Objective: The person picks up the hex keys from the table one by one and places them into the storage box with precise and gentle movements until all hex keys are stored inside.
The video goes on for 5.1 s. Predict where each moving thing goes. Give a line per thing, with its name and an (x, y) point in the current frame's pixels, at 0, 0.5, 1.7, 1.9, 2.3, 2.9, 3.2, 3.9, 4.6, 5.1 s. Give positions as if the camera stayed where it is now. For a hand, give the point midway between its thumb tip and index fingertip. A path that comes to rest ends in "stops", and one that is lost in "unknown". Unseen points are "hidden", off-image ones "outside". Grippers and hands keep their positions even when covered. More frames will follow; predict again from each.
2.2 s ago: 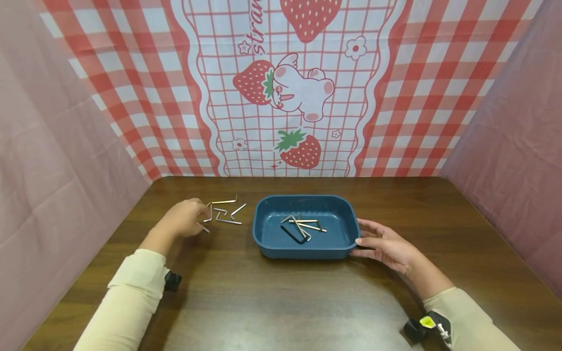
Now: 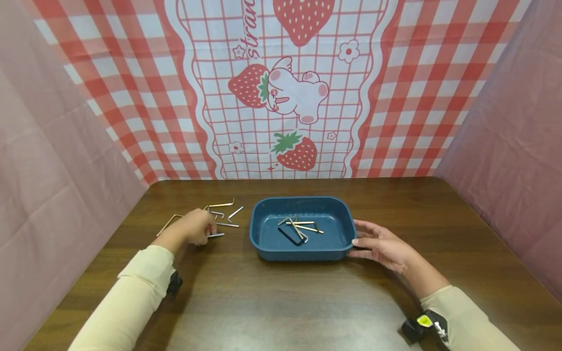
silver hex key: (215, 236) (220, 228) (247, 208) (256, 209) (274, 212) (294, 217) (304, 222) (314, 235) stops
left hand: (213, 235) (217, 228) (246, 208) (256, 208) (272, 209) (291, 211) (300, 215) (310, 214) stops

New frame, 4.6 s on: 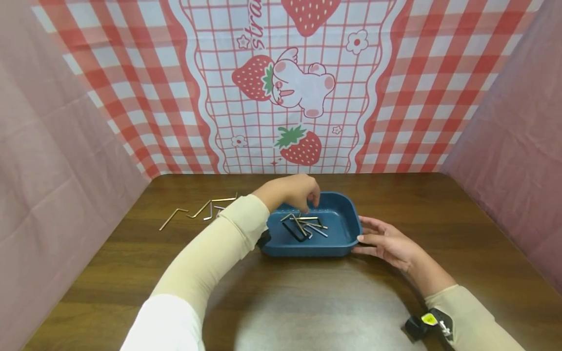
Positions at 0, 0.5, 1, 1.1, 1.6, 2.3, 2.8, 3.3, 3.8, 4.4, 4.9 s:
long gold hex key: (169, 218) (169, 218) (169, 218) (169, 218) (169, 218) (169, 218) (169, 218) (169, 218) (169, 218) (183, 211) (185, 214)
left hand: (317, 208) (314, 207) (299, 208) (293, 208) (269, 204) (232, 205) (211, 204) (196, 204) (185, 206) (187, 210) (188, 213)

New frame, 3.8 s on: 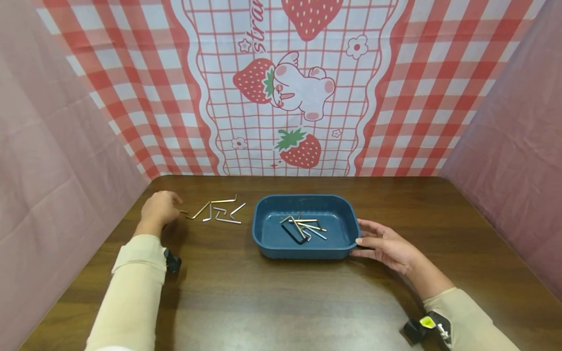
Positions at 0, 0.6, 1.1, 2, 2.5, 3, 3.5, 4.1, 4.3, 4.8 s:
long gold hex key: (182, 212) (183, 212) (185, 215) (189, 209) (199, 209) (216, 207) (233, 205) (263, 209) (272, 210) (292, 210)
left hand: (184, 207) (187, 212) (187, 214) (192, 211) (203, 210) (217, 207) (236, 207) (265, 208) (273, 209) (294, 210)

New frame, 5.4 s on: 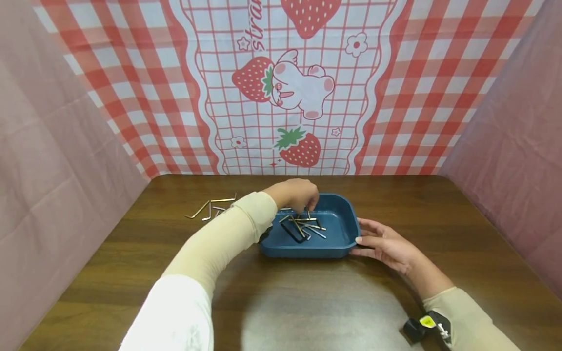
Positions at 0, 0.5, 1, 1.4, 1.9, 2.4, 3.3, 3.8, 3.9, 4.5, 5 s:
long gold hex key: (297, 210) (294, 222) (288, 228) stops
left hand: (308, 209) (304, 218) (305, 219) (304, 221) (304, 217) (297, 220) (272, 218) (240, 208) (236, 207) (215, 205) (208, 206)

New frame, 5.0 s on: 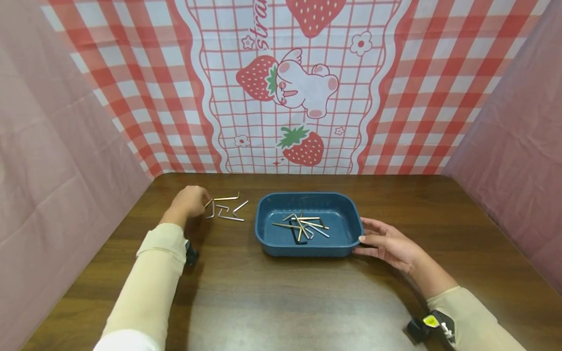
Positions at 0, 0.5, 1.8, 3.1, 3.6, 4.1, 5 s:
long gold hex key: (207, 204) (210, 203) (208, 201) (228, 199) (243, 197) (260, 197) (299, 204)
left hand: (211, 205) (214, 203) (212, 207) (235, 204) (245, 203) (264, 201) (302, 205)

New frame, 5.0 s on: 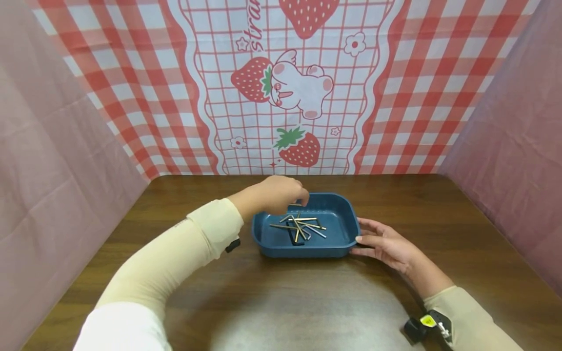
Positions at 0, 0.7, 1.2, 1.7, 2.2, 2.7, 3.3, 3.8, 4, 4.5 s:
long gold hex key: (295, 205) (316, 215) (316, 226) (298, 235) (292, 241) (285, 241) stops
left hand: (299, 206) (321, 217) (320, 225) (310, 232) (308, 228) (304, 229) (301, 225) (300, 219) (297, 217) (282, 209)

